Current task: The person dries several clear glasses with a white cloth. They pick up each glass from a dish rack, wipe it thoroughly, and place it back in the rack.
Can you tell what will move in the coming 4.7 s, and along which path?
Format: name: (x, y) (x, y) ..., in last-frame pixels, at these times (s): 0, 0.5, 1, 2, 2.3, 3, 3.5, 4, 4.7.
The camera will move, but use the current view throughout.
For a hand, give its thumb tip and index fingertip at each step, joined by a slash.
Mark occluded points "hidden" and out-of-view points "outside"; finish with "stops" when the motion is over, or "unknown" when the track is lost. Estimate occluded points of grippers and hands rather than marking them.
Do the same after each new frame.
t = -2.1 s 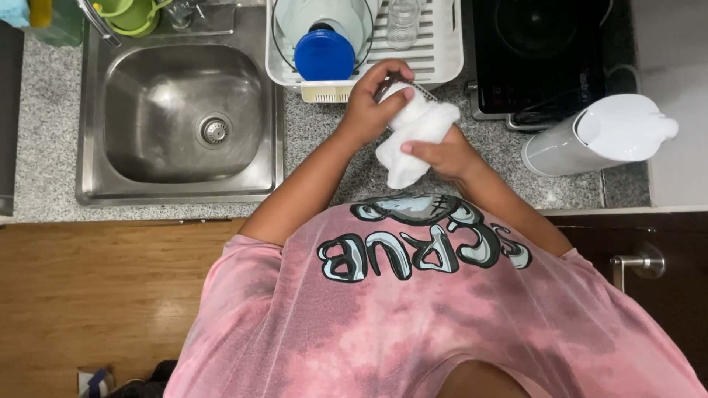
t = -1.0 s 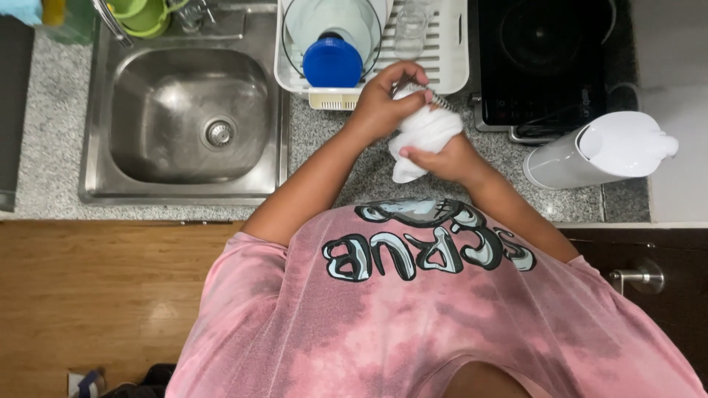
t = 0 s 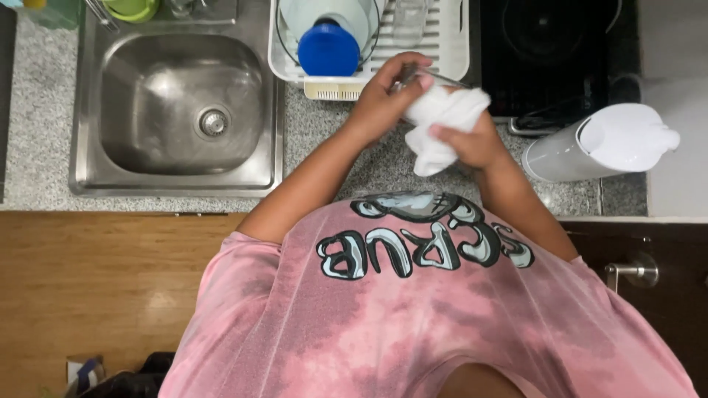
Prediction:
white cloth: (445, 122) (433, 115) (431, 108) (436, 100) (439, 107) (447, 114) (462, 131) (514, 95) (454, 80)
clear ribbed drinking glass: (431, 95) (430, 83) (422, 78) (431, 69) (446, 76) (445, 88) (447, 120) (428, 103) (383, 55)
left hand: (430, 81)/(429, 61) (438, 70)/(434, 52) (428, 63)/(427, 51) (429, 46)/(432, 44) (432, 53)/(436, 49) (430, 56)/(439, 58) (443, 95)/(441, 98) (430, 94)/(443, 82) (372, 48)/(388, 35)
right hand: (435, 127)/(436, 91) (405, 129)/(423, 84) (426, 103)/(430, 74) (414, 112)/(426, 63) (418, 130)/(414, 76) (421, 130)/(436, 81) (458, 162)/(441, 136) (526, 95)/(522, 46) (469, 89)/(461, 73)

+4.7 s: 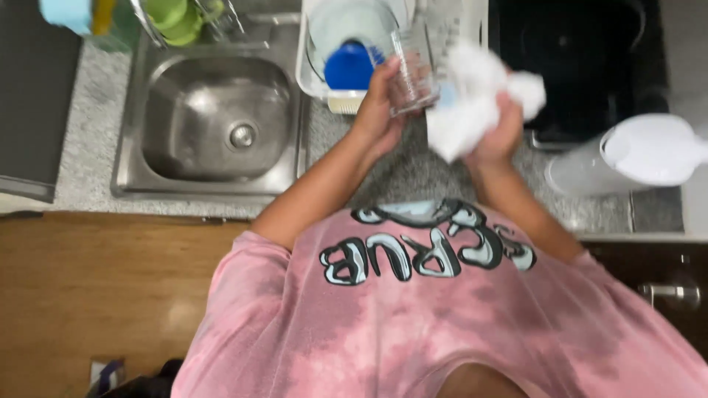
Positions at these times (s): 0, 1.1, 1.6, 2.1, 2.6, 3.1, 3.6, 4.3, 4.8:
white cloth: (476, 97) (488, 86) (444, 65) (442, 14) (417, 24) (460, 16) (447, 83) (433, 88) (435, 101)
clear ribbed drinking glass: (407, 72) (470, 88) (441, 67) (439, 60) stops
clear ribbed drinking glass: (432, 35) (432, 35) (432, 35) (432, 35) (427, 37) (444, 22) (375, 66) (401, 110) (397, 104)
left hand: (397, 66)/(412, 55) (433, 140)/(395, 63) (345, 161)/(336, 126) (348, 159)/(345, 127) (345, 159)/(345, 132) (396, 104)/(392, 87) (378, 68)/(373, 58) (410, 106)/(410, 98) (378, 77)/(395, 102)
right hand: (491, 105)/(483, 91) (487, 80)/(482, 66) (439, 88)/(441, 44) (417, 15)/outside (418, 29)/(436, 16) (432, 21)/outside (467, 71)/(463, 59) (418, 106)/(422, 75) (432, 118)/(432, 112)

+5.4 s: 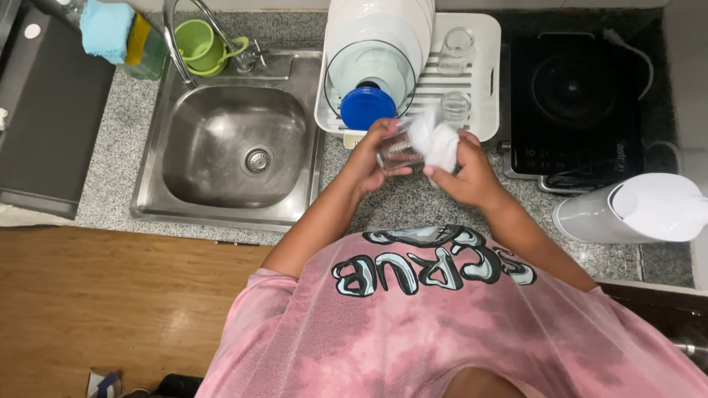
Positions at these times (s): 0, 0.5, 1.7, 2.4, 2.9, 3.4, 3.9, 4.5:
white cloth: (435, 140) (425, 156) (419, 154) (424, 165) (429, 143) (425, 147) (427, 168) (418, 180)
clear ribbed drinking glass: (403, 147) (414, 142) (416, 152) (418, 161) (421, 141) (418, 139) (429, 151) (402, 169)
left hand: (398, 127)/(401, 123) (415, 123)/(415, 112) (402, 117)/(407, 114) (401, 136)/(411, 131) (391, 110)/(393, 107) (400, 107)/(404, 106) (425, 130)/(426, 130) (405, 152)/(409, 139)
right hand: (422, 174)/(431, 149) (427, 159)/(424, 146) (405, 188)/(416, 144) (406, 201)/(409, 142) (401, 158)/(421, 131) (428, 161)/(438, 137) (398, 196)/(410, 147) (416, 184)/(414, 158)

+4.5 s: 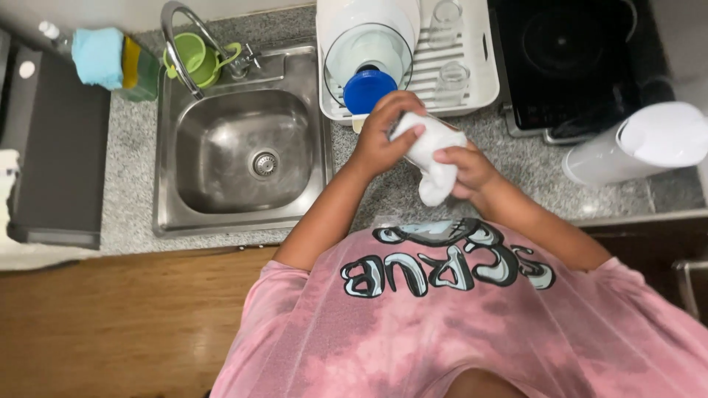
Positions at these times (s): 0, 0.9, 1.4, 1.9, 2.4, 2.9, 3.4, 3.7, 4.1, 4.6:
white cloth: (433, 153) (410, 154) (449, 133) (477, 121) (474, 129) (480, 135) (476, 115) (463, 114) (487, 106) (478, 120)
clear ribbed drinking glass: (424, 140) (409, 143) (442, 123) (476, 115) (476, 115) (471, 121) (473, 103) (469, 105) (476, 96) (479, 118)
left hand: (423, 125)/(424, 111) (412, 118)/(411, 111) (437, 101)/(439, 95) (469, 94)/(469, 83) (474, 101)/(470, 89) (469, 104)/(468, 93) (469, 84)/(472, 73) (460, 82)/(462, 78) (471, 81)/(471, 66) (480, 87)/(474, 83)
right hand: (432, 156)/(425, 133) (393, 190)/(401, 142) (432, 140)/(439, 127) (462, 147)/(468, 109) (461, 162)/(469, 108) (463, 146)/(462, 135) (473, 118)/(461, 104) (449, 142)/(454, 103) (481, 114)/(468, 99) (470, 142)/(475, 101)

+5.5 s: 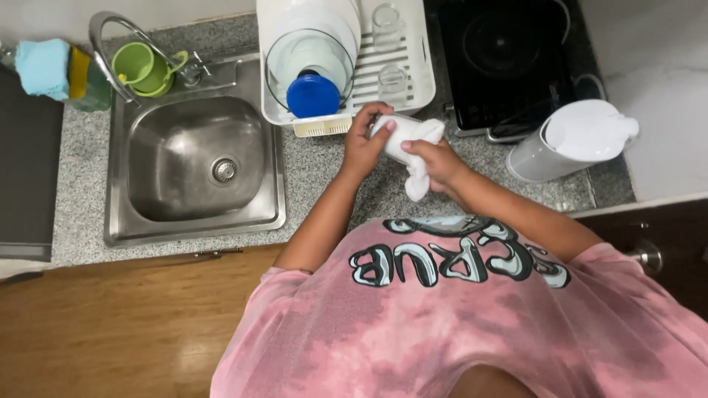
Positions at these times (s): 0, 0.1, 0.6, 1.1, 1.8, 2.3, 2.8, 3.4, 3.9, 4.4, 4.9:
white cloth: (412, 145) (412, 138) (430, 132) (413, 131) (459, 68) (426, 86) (428, 88) (431, 104) (408, 113) (449, 93) (432, 108)
clear ribbed drinking glass: (398, 136) (403, 130) (422, 124) (417, 117) (419, 113) (417, 102) (423, 123) (419, 134) (422, 123) (424, 111) (402, 119)
left hand: (392, 120)/(390, 107) (392, 115)/(390, 106) (414, 106)/(416, 98) (414, 95)/(410, 87) (419, 122)/(439, 115) (437, 117)/(419, 91) (428, 132)/(438, 109) (415, 143)/(421, 142) (441, 157)/(427, 116) (415, 129)/(417, 97) (381, 108)/(382, 105)
right hand: (396, 146)/(400, 134) (393, 161)/(398, 139) (410, 148)/(420, 124) (403, 159)/(407, 101) (478, 59)/(452, 41) (407, 87)/(420, 80) (410, 86)/(418, 83) (417, 97)/(418, 91) (389, 119)/(406, 107) (433, 99)/(439, 79) (416, 141)/(426, 99)

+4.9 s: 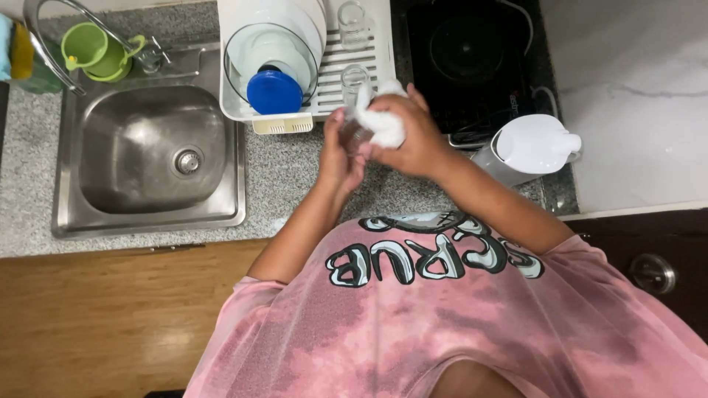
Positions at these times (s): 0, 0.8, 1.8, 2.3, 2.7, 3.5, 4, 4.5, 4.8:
white cloth: (382, 117) (391, 145) (395, 130) (400, 146) (392, 150) (390, 153) (421, 127) (388, 135) (414, 120)
clear ribbed drinking glass: (361, 124) (382, 129) (373, 117) (388, 128) (385, 132) (385, 138) (396, 152) (351, 101) (364, 117)
left hand: (338, 112)/(343, 108) (358, 120)/(362, 102) (346, 112)/(348, 100) (375, 113)/(376, 100) (365, 103)/(377, 104) (374, 111)/(376, 110) (397, 147)/(412, 136) (352, 99)/(356, 80) (333, 99)/(371, 87)
right hand: (365, 149)/(377, 108) (391, 167)/(371, 121) (394, 149)/(398, 113) (387, 170)/(380, 127) (386, 180)/(380, 127) (380, 178)/(377, 126) (401, 144)/(401, 112) (395, 156)/(381, 129) (423, 117)/(407, 68)

